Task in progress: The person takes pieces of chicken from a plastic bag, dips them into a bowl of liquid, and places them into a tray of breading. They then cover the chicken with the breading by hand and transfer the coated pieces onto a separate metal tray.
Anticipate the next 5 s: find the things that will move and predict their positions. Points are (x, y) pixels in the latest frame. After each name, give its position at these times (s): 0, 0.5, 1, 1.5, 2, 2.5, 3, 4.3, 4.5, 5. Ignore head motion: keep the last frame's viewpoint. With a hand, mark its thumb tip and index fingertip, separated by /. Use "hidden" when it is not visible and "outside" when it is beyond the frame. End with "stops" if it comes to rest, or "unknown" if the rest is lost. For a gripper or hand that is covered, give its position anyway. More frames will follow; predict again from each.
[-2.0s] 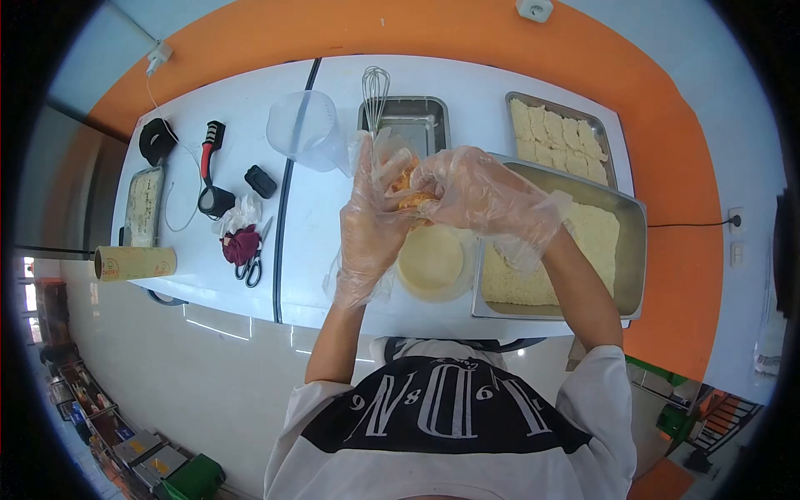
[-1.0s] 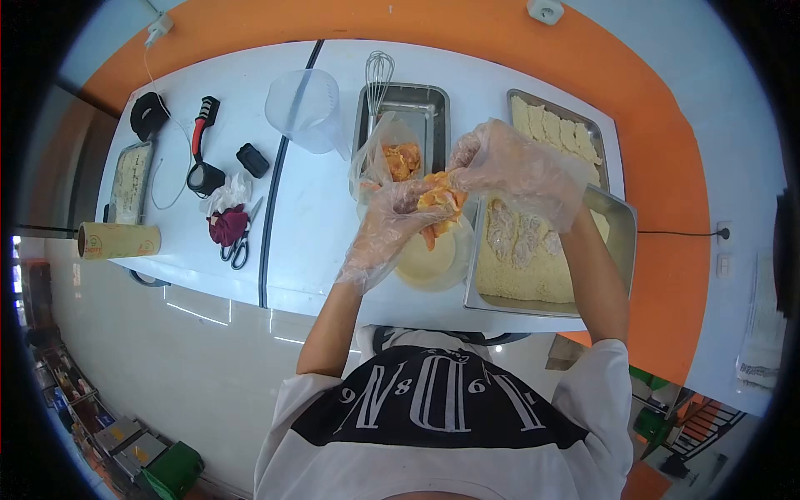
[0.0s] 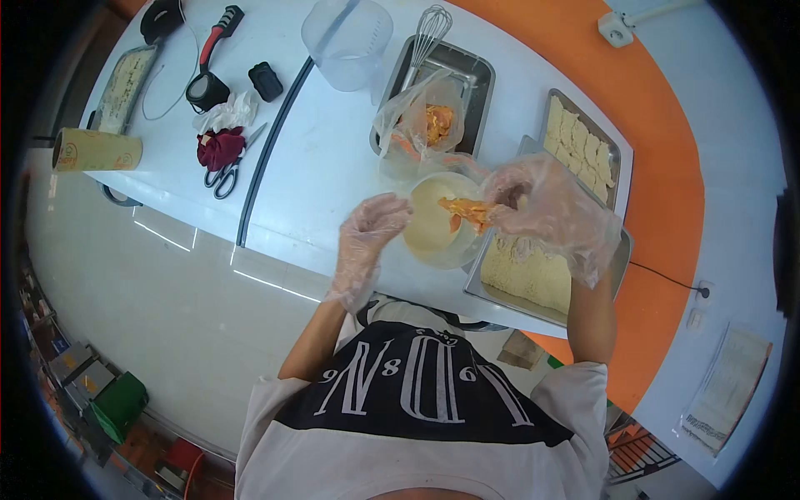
marinated chicken piece: (465, 212) (472, 199) (483, 232) (482, 242) (482, 232) (481, 216) (457, 172) (439, 208) (427, 215) (422, 230)
left hand: (404, 214)/(395, 195) (465, 192)/(471, 183) (474, 239)/(477, 224) (485, 245)/(480, 230) (473, 256)/(476, 232) (479, 230)/(487, 221) (475, 182)/(484, 173) (358, 240)/(391, 239) (326, 214)/(358, 211) (339, 211)/(368, 208)
right hand: (499, 216)/(494, 205) (505, 235)/(504, 222) (509, 233)/(510, 212) (512, 223)/(514, 209) (511, 224)/(513, 205) (508, 176)/(505, 162) (480, 202)/(476, 197) (447, 227)/(451, 222) (428, 234)/(432, 233) (432, 241)/(442, 238)

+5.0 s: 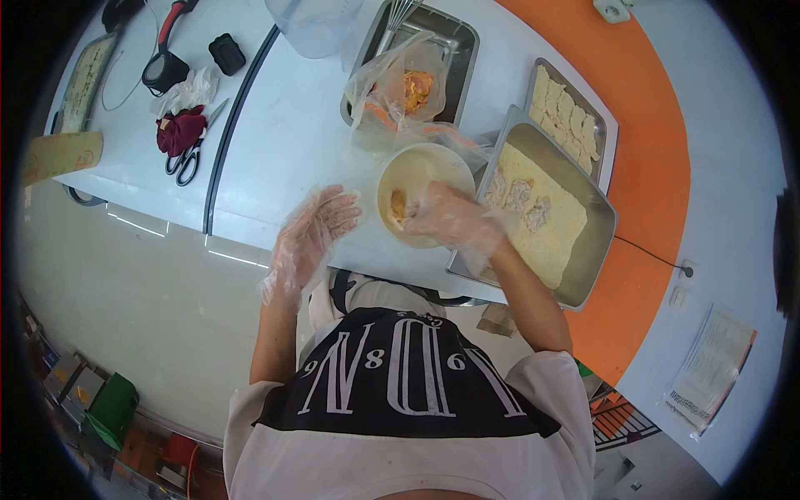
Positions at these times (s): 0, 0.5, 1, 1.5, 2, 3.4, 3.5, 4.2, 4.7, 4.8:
marinated chicken piece: (400, 207) (399, 198) (404, 187) (429, 171) (407, 226) (405, 197) (408, 147) (574, 238) (552, 224) (552, 224)
left hand: (308, 191)/(340, 185) (311, 187)/(339, 181) (317, 181)/(345, 178) (328, 187)/(348, 184) (381, 231)/(381, 226) (367, 240)/(375, 222) (363, 246)/(371, 227) (387, 264)/(374, 248) (400, 263)/(380, 247) (396, 263)/(376, 249)
right hand: (412, 220)/(423, 215) (422, 182)/(426, 180) (404, 181)/(408, 177) (449, 163)/(461, 158) (423, 221)/(433, 226) (444, 192)/(456, 181) (456, 160)/(469, 159) (621, 263)/(620, 262) (614, 207)/(605, 205) (612, 209)/(604, 204)

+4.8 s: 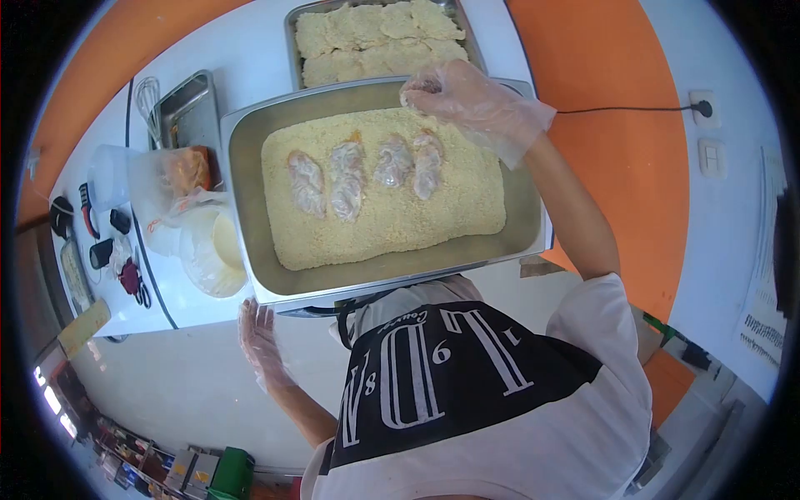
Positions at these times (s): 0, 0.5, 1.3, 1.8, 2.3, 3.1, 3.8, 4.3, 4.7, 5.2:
marinated chicken piece: hidden hidden hidden hidden hidden hidden hidden (165, 191) (139, 185) (125, 209)
left hand: (242, 309)/(244, 297) (213, 327)/(223, 316) (161, 314)/(171, 306) (148, 284)/(159, 276) (145, 274)/(154, 265) (143, 271)/(153, 263) (143, 274)/(154, 266) (138, 269)/(148, 259) (122, 255)/(137, 239) (115, 219)/(127, 196)
right hand: (411, 97)/(418, 97) (165, 190)/(157, 180) (160, 187)/(165, 179) (155, 189)/(160, 184) (147, 188)/(152, 174) (173, 177)/(175, 173) (168, 185)/(170, 176) (154, 181)/(164, 169) (134, 172)/(138, 157) (151, 238)/(140, 233)

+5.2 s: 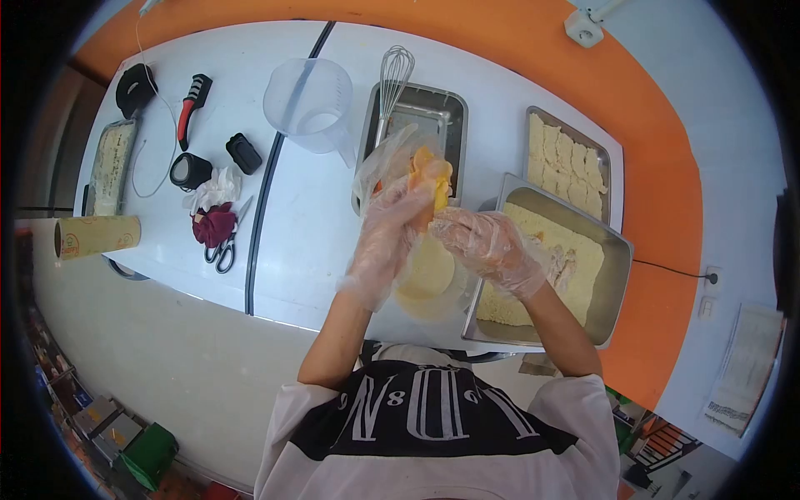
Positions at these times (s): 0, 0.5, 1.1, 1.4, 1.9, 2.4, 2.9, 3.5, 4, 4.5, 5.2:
marinated chicken piece: (430, 184) (432, 216) (451, 193) (418, 216) (416, 205) (411, 215) (448, 251) (460, 281) (419, 226) (421, 234) (456, 265)
left hand: (422, 185)/(434, 172) (418, 214)/(425, 201) (389, 209)/(411, 199) (405, 214)/(412, 192) (447, 230)/(415, 189) (429, 230)/(396, 191) (450, 261)/(446, 237) (454, 296)/(459, 275) (397, 211)/(417, 196) (390, 225)/(405, 204) (464, 267)/(464, 247)
right hand: (448, 237)/(440, 224) (449, 188)/(436, 183) (460, 233)/(450, 210) (454, 274)/(445, 256) (438, 250)/(440, 233) (447, 247)/(446, 226) (490, 238)/(491, 200) (478, 256)/(476, 250) (433, 257)/(424, 246) (459, 247)/(454, 238) (493, 234)/(483, 228)

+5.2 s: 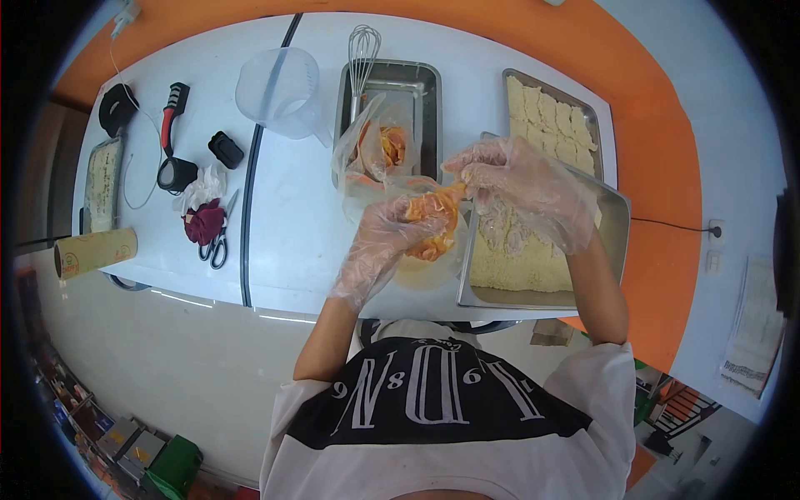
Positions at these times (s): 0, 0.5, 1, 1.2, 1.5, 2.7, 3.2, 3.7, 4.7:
marinated chicken piece: (432, 221) (422, 226) (433, 218) (439, 216) (419, 251) (404, 243) (420, 222) (412, 252) (407, 276)
left hand: (442, 224)/(442, 205) (434, 224)/(427, 200) (418, 229)/(404, 194) (370, 224)/(363, 200) (311, 250)/(310, 232) (357, 246)/(354, 229) (342, 242)/(340, 225) (347, 249)/(347, 233) (374, 266)/(377, 258)
right hand: (463, 182)/(455, 180) (444, 211)/(443, 206) (454, 229)/(462, 210) (459, 233)/(463, 215) (429, 242)/(434, 232) (408, 225)/(405, 221) (433, 241)/(434, 239) (402, 264)/(405, 258) (406, 282)/(405, 270)

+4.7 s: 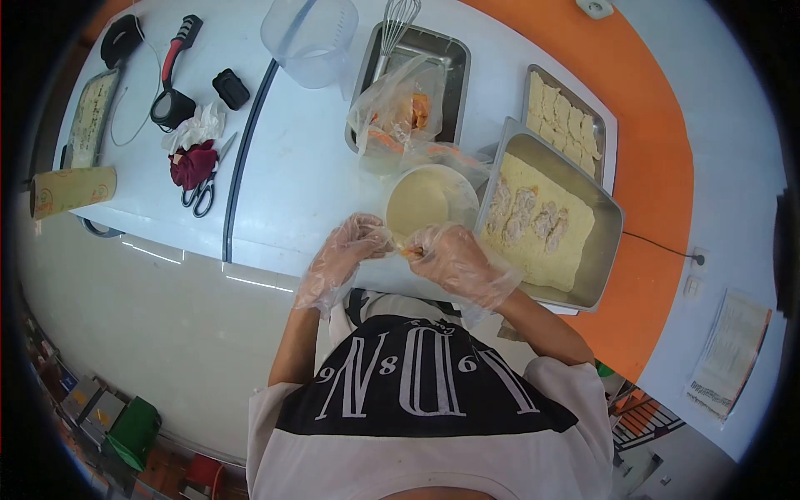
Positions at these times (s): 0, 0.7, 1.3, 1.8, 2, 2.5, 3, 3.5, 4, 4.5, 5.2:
marinated chicken piece: (408, 247) (418, 240) (396, 229) (489, 164) (594, 235) (598, 256) (578, 235) stops
left hand: (382, 230)/(383, 223) (388, 240)/(385, 226) (397, 244)/(389, 227) (430, 271)/(396, 252) (472, 291)/(437, 272) (562, 275)/(555, 258) (495, 249)/(495, 225) (496, 256)/(512, 243) (532, 198)/(515, 191) (548, 178)/(529, 187) (481, 243)/(469, 223)
right hand: (415, 251)/(415, 239) (423, 253)/(421, 240) (430, 262)/(433, 258) (540, 209)/(534, 201) (648, 258)/(640, 243) (631, 262)/(629, 253) (590, 267)/(584, 259) (515, 272)/(509, 259) (518, 227)/(509, 228) (575, 200)/(563, 214) (528, 265)/(524, 256)

